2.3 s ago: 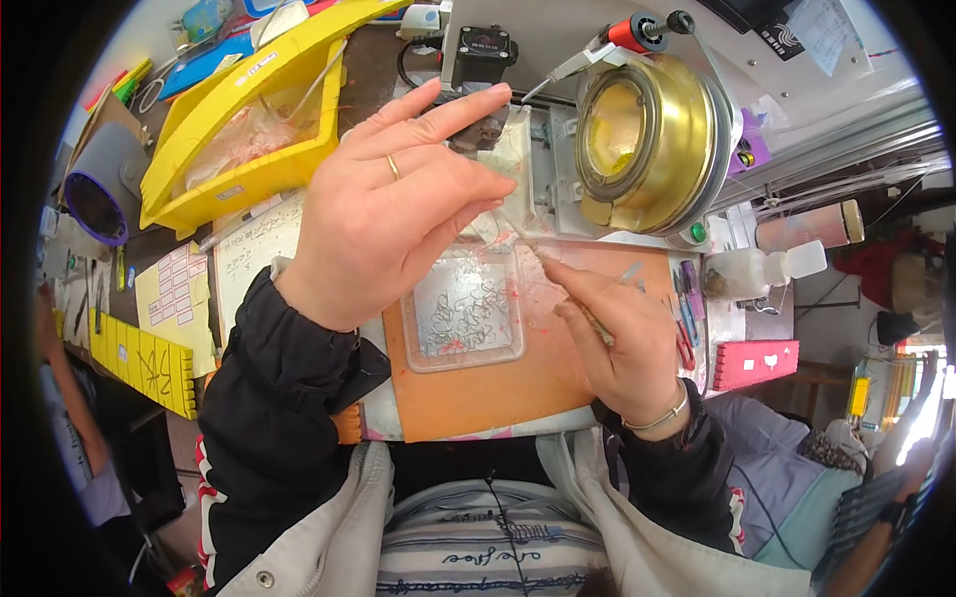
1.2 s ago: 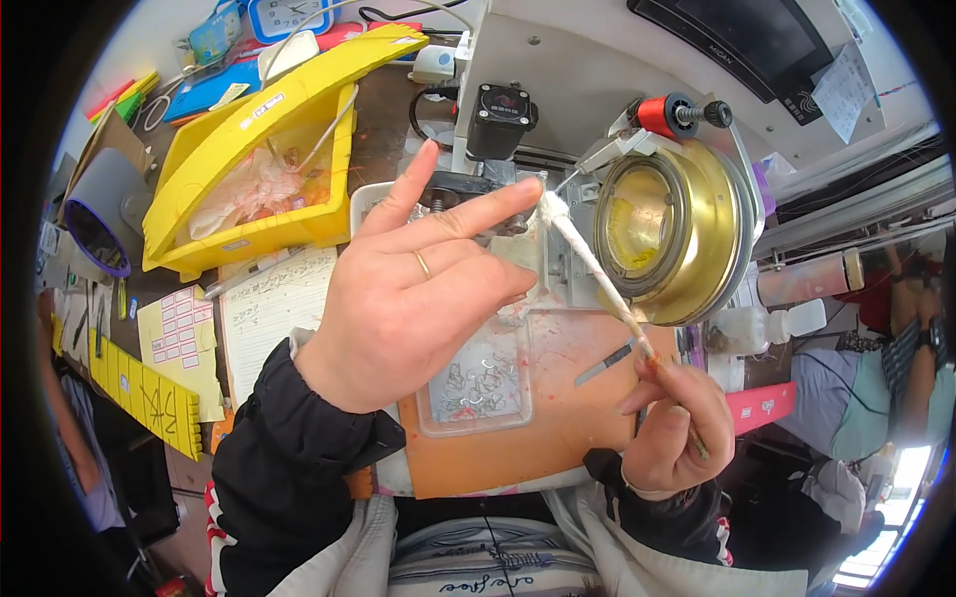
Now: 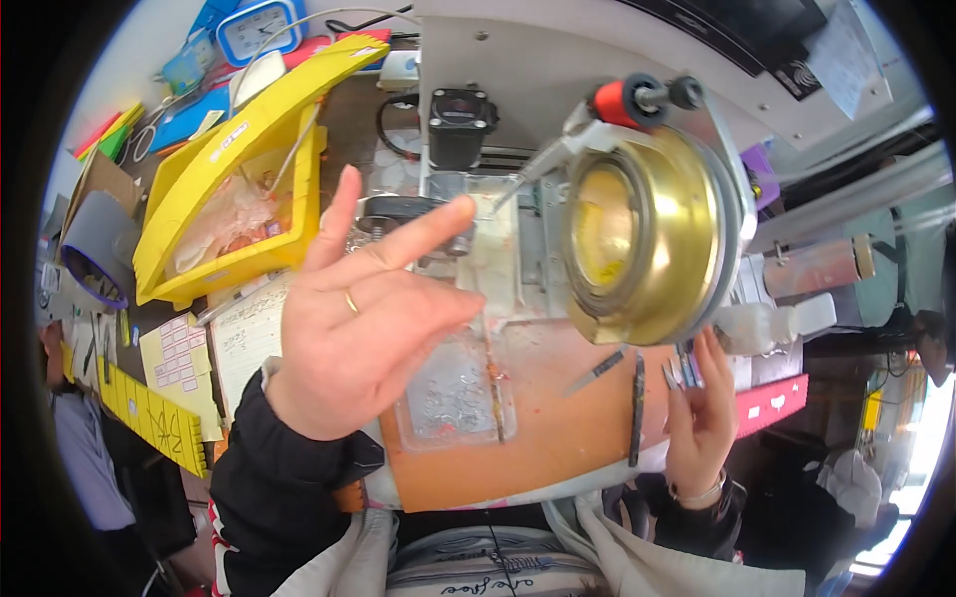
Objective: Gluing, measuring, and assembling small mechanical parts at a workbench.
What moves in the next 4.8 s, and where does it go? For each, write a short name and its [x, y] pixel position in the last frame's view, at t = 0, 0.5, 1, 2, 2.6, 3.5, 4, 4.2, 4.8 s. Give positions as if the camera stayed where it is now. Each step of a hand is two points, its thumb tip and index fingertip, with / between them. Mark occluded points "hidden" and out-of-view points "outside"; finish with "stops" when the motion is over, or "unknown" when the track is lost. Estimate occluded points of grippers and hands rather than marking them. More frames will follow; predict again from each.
left hand: [433, 309]/[453, 313] [445, 311]/[458, 313] [448, 311]/[457, 311] [453, 323]/[465, 330] [457, 319]/[473, 317] [467, 317]/[477, 314] stops
right hand: [683, 388]/[703, 336] [709, 333]/[707, 292] [696, 378]/[735, 324] [664, 417]/[673, 391] [663, 420]/[669, 398] stops

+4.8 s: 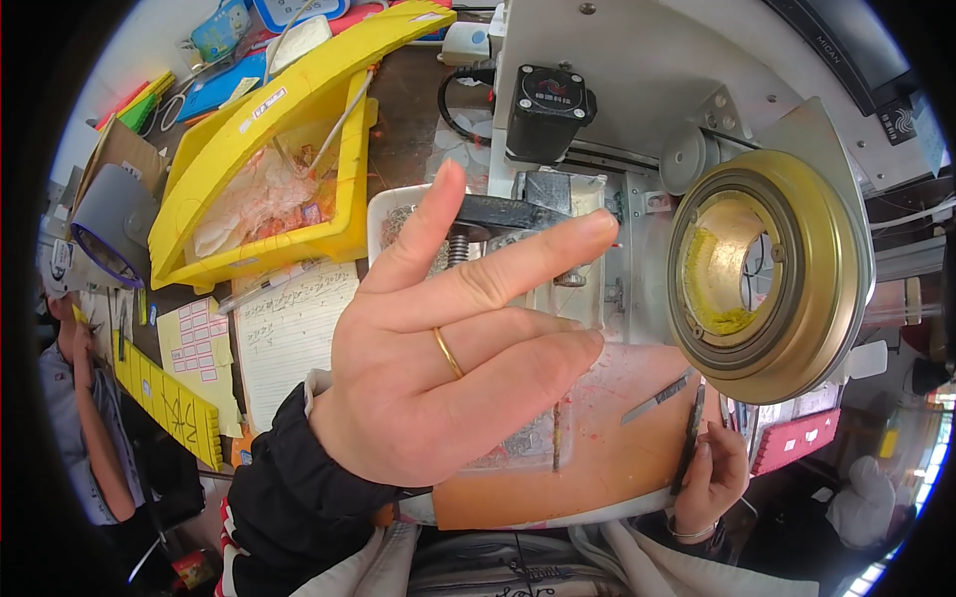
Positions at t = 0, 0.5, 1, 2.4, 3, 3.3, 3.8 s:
black tweezers: [690, 436] [690, 436] [690, 436] [777, 446] [799, 533] outside [797, 436]
left hand: [549, 351]/[562, 349] [534, 370]/[556, 377] [528, 364]/[550, 371] [499, 302]/[532, 311] [519, 321]/[548, 331] [540, 367]/[552, 372] [545, 405]/[581, 374]
right hand: [708, 443]/[714, 426] [705, 445]/[711, 428] [704, 446]/[708, 430] [784, 473]/[782, 433] [790, 555]/[809, 516] outside/[821, 555] [718, 382]/[771, 382]

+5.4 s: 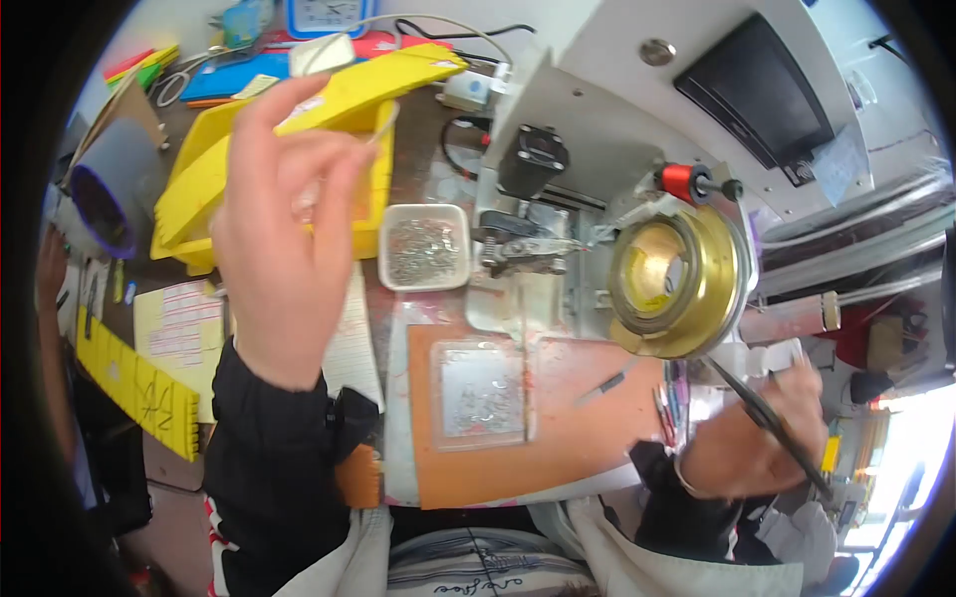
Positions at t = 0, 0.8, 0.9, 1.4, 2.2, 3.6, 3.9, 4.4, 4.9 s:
black tweezers: [766, 419] [633, 405] stops
red thread snips: [663, 416] [663, 416] [663, 416] [663, 416] [688, 407] [582, 308] [580, 301] [675, 404] [701, 433]
left hand: [370, 198]/[386, 146] [233, 100]/[254, 39] [236, 109]/[256, 50] [236, 71]/[248, 50] [521, 237]/[569, 188] [548, 249]/[552, 247] [551, 224]/[549, 219] [278, 25]/[343, 30] [270, 150]/[289, 102]

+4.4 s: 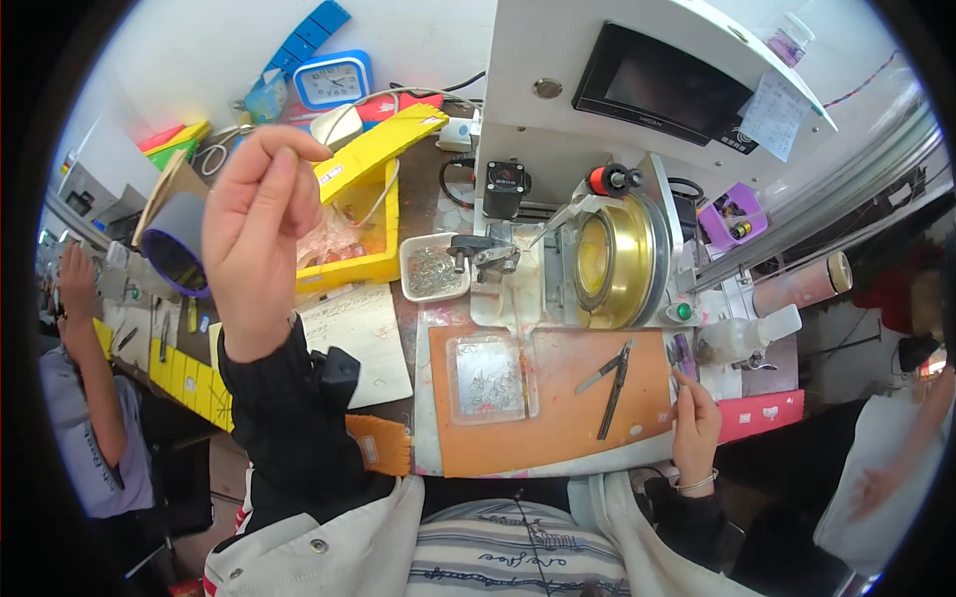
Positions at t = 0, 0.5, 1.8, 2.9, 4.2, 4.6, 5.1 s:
left hand: [295, 158]/[330, 153] [308, 213]/[315, 178] [426, 162]/[446, 155] [544, 241]/[561, 217] [556, 332]/[546, 317] [483, 354]/[493, 295] unknown
right hand: [684, 392]/[672, 377] [578, 412]/[572, 378] [532, 247]/[529, 254] [548, 327]/[547, 327] [571, 310]/[562, 315] stops

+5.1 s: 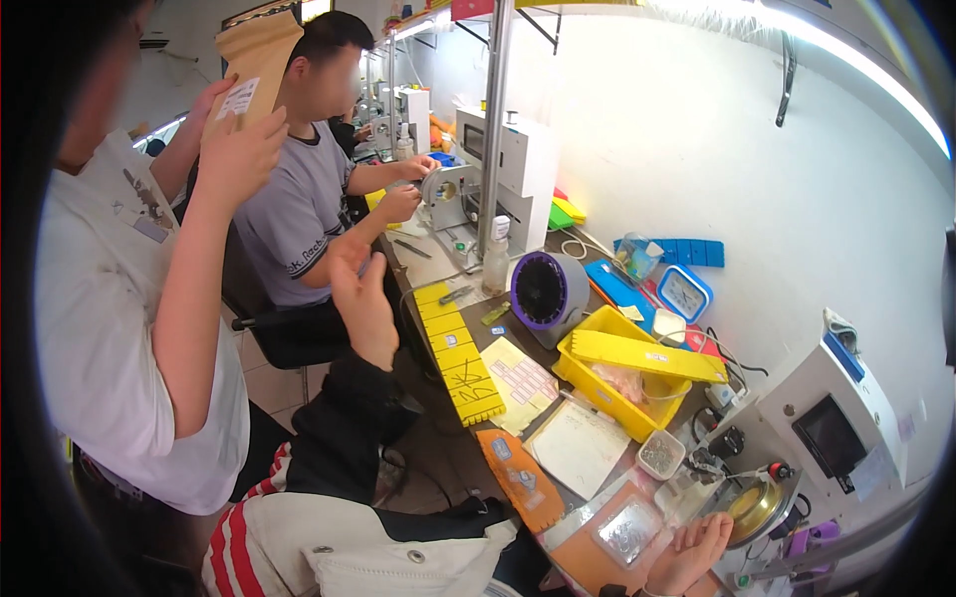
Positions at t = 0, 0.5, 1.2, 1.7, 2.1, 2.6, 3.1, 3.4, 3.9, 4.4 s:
brown paper envelope with white label: [251, 78] [251, 78] [449, 230] [499, 218] [527, 223] [534, 241] [499, 256] [516, 272] stops
left hand: [378, 254]/[357, 233] [367, 228]/[372, 208] [486, 331]/[493, 332] [478, 241]/[474, 239] [506, 244]/[502, 243] [509, 255]/[506, 254] [486, 264]/[477, 253] [488, 260]/[474, 238] [562, 352]/[569, 356] [544, 485]/[540, 489]
right hand: [719, 518]/[716, 517] [716, 525]/[723, 515] [711, 523]/[707, 527] [711, 522]/[706, 528] [708, 522]/[703, 528] [705, 526]/[700, 529] [699, 521]/[695, 523] unknown

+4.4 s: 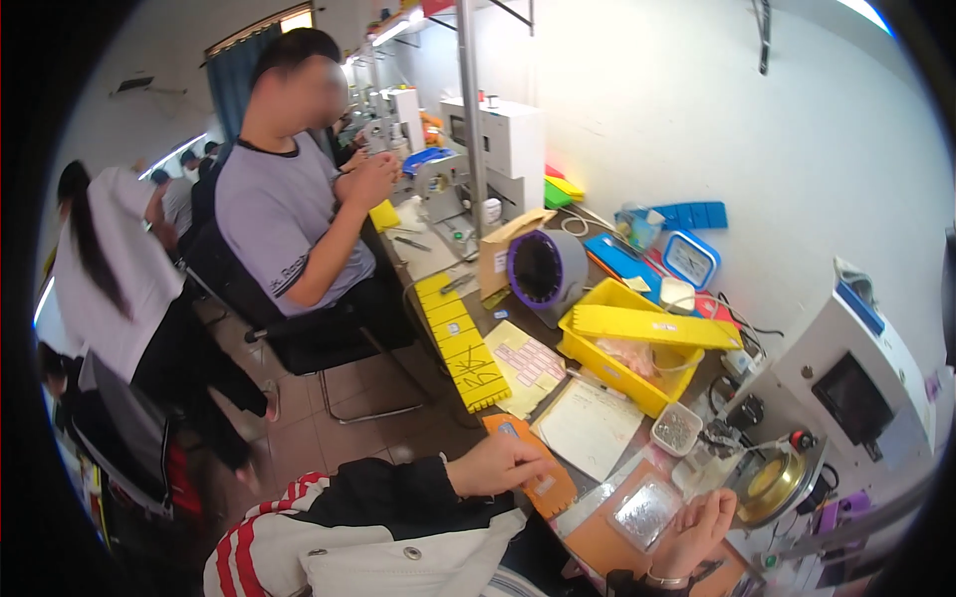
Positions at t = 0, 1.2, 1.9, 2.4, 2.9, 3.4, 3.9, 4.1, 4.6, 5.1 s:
left hand: [545, 465]/[542, 470] [547, 507]/[554, 497] [510, 422]/[524, 404] [548, 417]/[557, 392] [590, 468]/[604, 455] [696, 477]/[709, 456] [510, 355]/[512, 348] [360, 213]/[337, 176] [374, 199]/[342, 176] [353, 209]/[320, 193]
right hand: [718, 492]/[714, 497] [712, 489]/[709, 491] [692, 469]/[694, 473] [701, 466]/[702, 469] [702, 487]/[702, 489] [725, 486]/[721, 490] stops

